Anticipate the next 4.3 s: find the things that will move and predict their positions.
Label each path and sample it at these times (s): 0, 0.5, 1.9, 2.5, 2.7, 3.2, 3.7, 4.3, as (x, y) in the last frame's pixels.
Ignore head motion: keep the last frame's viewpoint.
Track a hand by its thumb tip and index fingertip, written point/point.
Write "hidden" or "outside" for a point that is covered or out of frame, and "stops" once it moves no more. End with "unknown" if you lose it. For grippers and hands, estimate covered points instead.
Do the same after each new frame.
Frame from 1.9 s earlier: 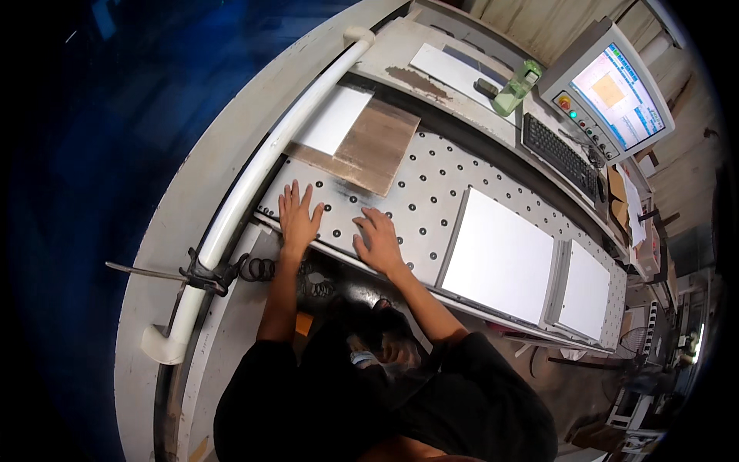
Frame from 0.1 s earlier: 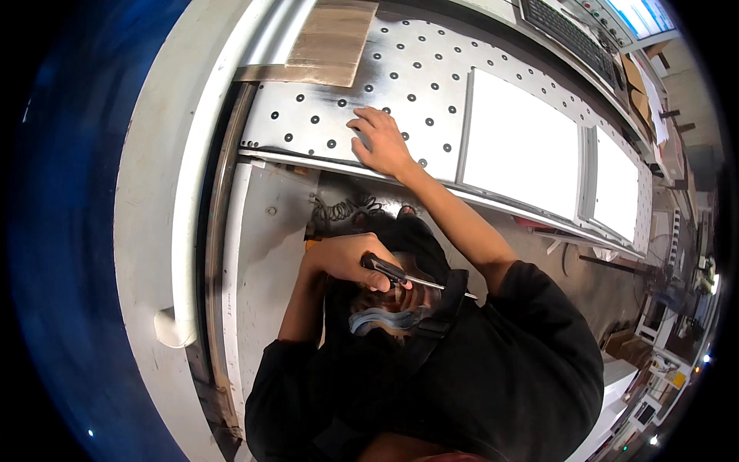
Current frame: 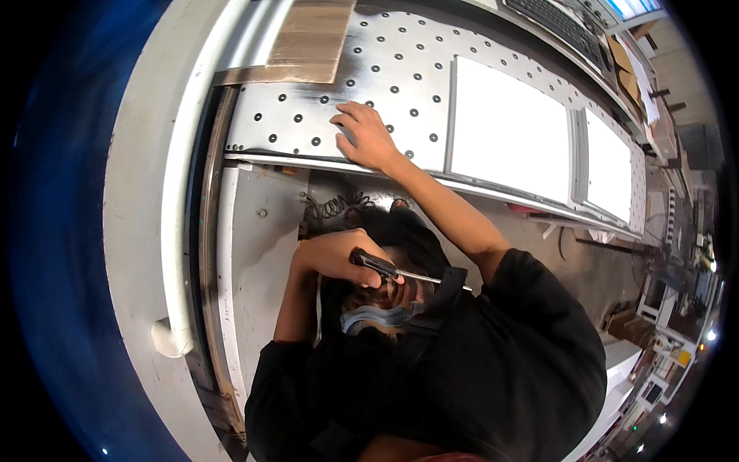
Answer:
black air blow gun: (379, 267) (365, 257) (336, 237) (333, 237) (332, 237) (329, 236) (315, 286) (310, 198)
left hand: (382, 290)/(395, 279) (374, 275)/(385, 266) (341, 239)/(336, 252) (336, 264)/(337, 274) (332, 264)/(333, 275) (339, 231)/(335, 244) (324, 273)/(320, 283) (330, 202)/(324, 168)
right hand: (341, 136)/(337, 121) (341, 136)/(336, 121) (361, 145)/(357, 156) (358, 148)/(357, 158) (360, 147)/(358, 157) (365, 140)/(361, 153) (364, 142)/(358, 154) (349, 224)/(335, 165)

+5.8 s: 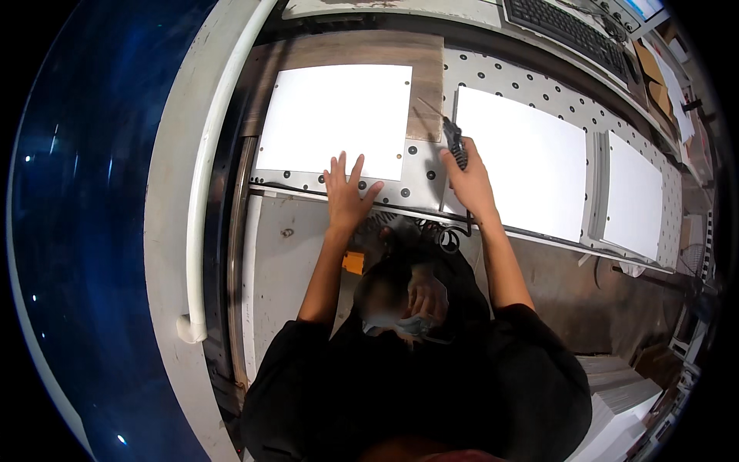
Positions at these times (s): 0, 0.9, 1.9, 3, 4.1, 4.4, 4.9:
black air blow gun: (454, 139) (266, 166) (260, 215) (189, 280) stops
white panel: (337, 120) (338, 122) (338, 122) (332, 117) (588, 197) (607, 207) (622, 194)
left hand: (383, 184)/(358, 153) (257, 142)/(265, 152) (274, 211)/(252, 190) (277, 146)/(254, 137) (546, 197)/(534, 175) (517, 196)/(516, 159) (395, 153)/(383, 129)
right hand: (444, 154)/(453, 149) (459, 146)/(453, 143) (451, 139)/(448, 138) (371, 193)/(383, 158) (602, 266)/(604, 260) (611, 249)/(620, 259) (631, 239)/(635, 253)

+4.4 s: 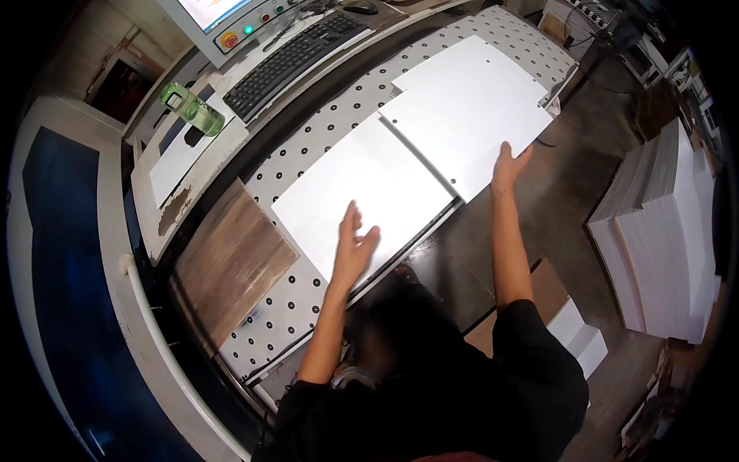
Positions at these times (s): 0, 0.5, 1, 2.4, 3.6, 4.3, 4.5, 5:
brown wood-grain board: (231, 263) (231, 263) (212, 272) (159, 302) (159, 302) (187, 296) (186, 291) (193, 275)
white panel: (468, 118) (471, 90) (475, 84) stops
white panel: (358, 199) (358, 199) (358, 199) (204, 313) (170, 303) (171, 307) (171, 305) (168, 297)
left hand: (377, 228)/(351, 203) (287, 290)/(267, 282) (242, 281)/(221, 287) (213, 303)/(204, 305) (201, 294)/(187, 296) (216, 312)/(203, 331) (219, 314)/(206, 333) (216, 319)/(205, 336)
right hand: (505, 142)/(522, 135) (513, 107)/(531, 108) (464, 133)/(470, 113) (294, 285)/(287, 272) (316, 308)/(295, 290) (265, 291)/(244, 270) (264, 292)/(245, 275) (245, 316)/(222, 304)

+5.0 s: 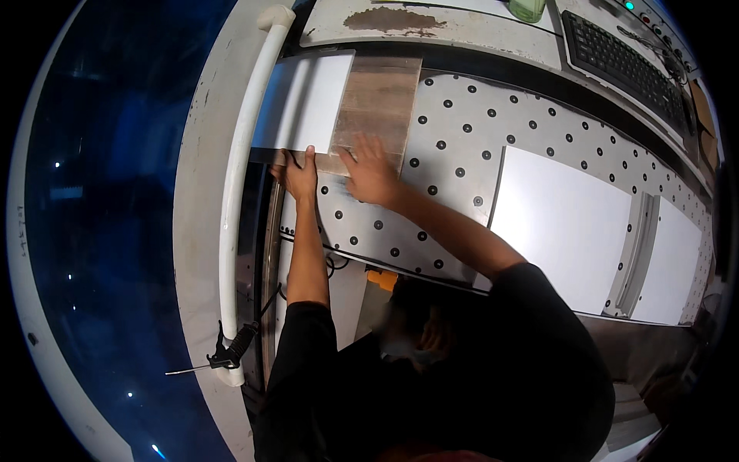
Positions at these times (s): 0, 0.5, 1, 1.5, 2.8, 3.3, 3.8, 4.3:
black air blow gun: (229, 350) (229, 350) (229, 350) (229, 350) (229, 350) (229, 350) (229, 350) (359, 348)
brown wood-grain board: (367, 113) (370, 108) (357, 115) (357, 129) (313, 191) stops
white panel: (303, 102) (305, 99) (299, 108) (303, 108) (280, 136) stops
left hand: (312, 148)/(281, 149) (313, 149)/(282, 151) (317, 146)/(285, 149) (317, 140)/(286, 140) (355, 204)/(337, 188) (359, 230)/(350, 211) (258, 338)/(225, 360) (364, 335)/(371, 324)
right hand: (350, 180)/(340, 147) (334, 178)/(326, 145) (336, 177)/(329, 143) (351, 192)/(347, 165) (397, 242)/(391, 224) (397, 242)/(392, 226) stops

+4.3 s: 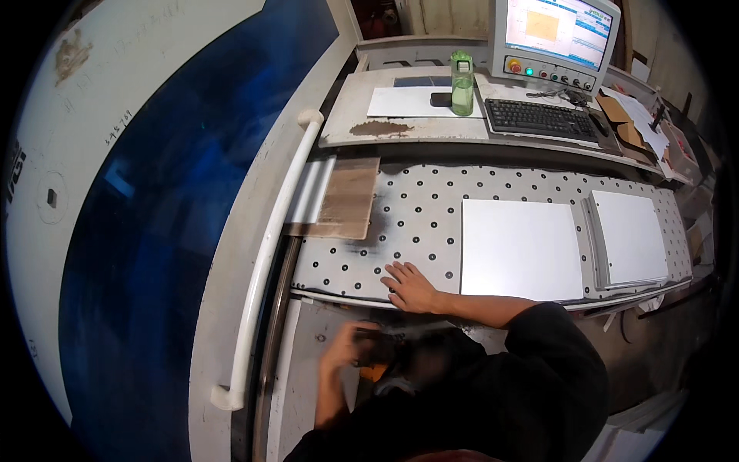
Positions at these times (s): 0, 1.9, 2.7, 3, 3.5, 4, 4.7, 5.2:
black air blow gun: (372, 344) (384, 328) (399, 296) (447, 292) (459, 298) (482, 286) (460, 271) (339, 310)
white panel: (309, 191) (309, 191) (309, 191) (309, 191) (309, 191) (342, 190) (376, 230) (383, 237)
left hand: (375, 339)/(379, 337) (403, 332)/(394, 335) (415, 304)/(390, 277) (406, 305)/(382, 271) (357, 273)/(354, 258) (362, 232)/(347, 216) (415, 278)/(399, 256) (326, 293)/(344, 302)
right hand: (392, 296)/(385, 279) (396, 293)/(391, 285) (400, 324)/(398, 279) (433, 298)/(430, 290) (445, 304)/(445, 299) (471, 296)/(478, 308) (453, 279)/(460, 281) (395, 306)/(384, 286)

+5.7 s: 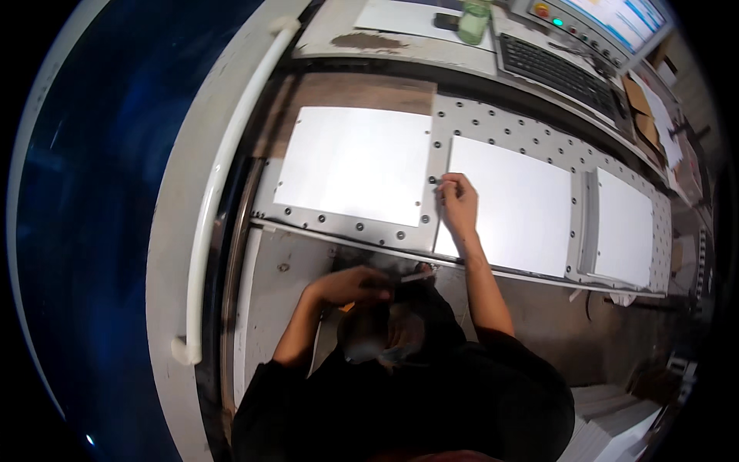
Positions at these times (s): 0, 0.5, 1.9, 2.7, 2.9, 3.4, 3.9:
black air blow gun: (375, 289) (176, 277) hidden (195, 283) stops
brown wood-grain board: (346, 92) (346, 92) (346, 92) (346, 92) (362, 119) (336, 117) (322, 118)
white panel: (356, 163) (356, 163) (510, 193) (617, 233) (622, 230) stops
white panel: (509, 206) (509, 206) (509, 206) (509, 206) (509, 206) (505, 210) (435, 176)
left hand: (386, 289)/(388, 284) (183, 262)/(178, 266) (425, 167)/(416, 168) (412, 187)/(405, 159) (360, 175)/(334, 151) (341, 166)/(308, 147) (315, 160)/(288, 143)
right hand: (449, 181)/(442, 181) (425, 204)/(425, 194) (543, 284)/(541, 266) (613, 261)/(618, 286) (615, 263)/(626, 283) (546, 233)/(567, 229) (485, 203)/(506, 193)

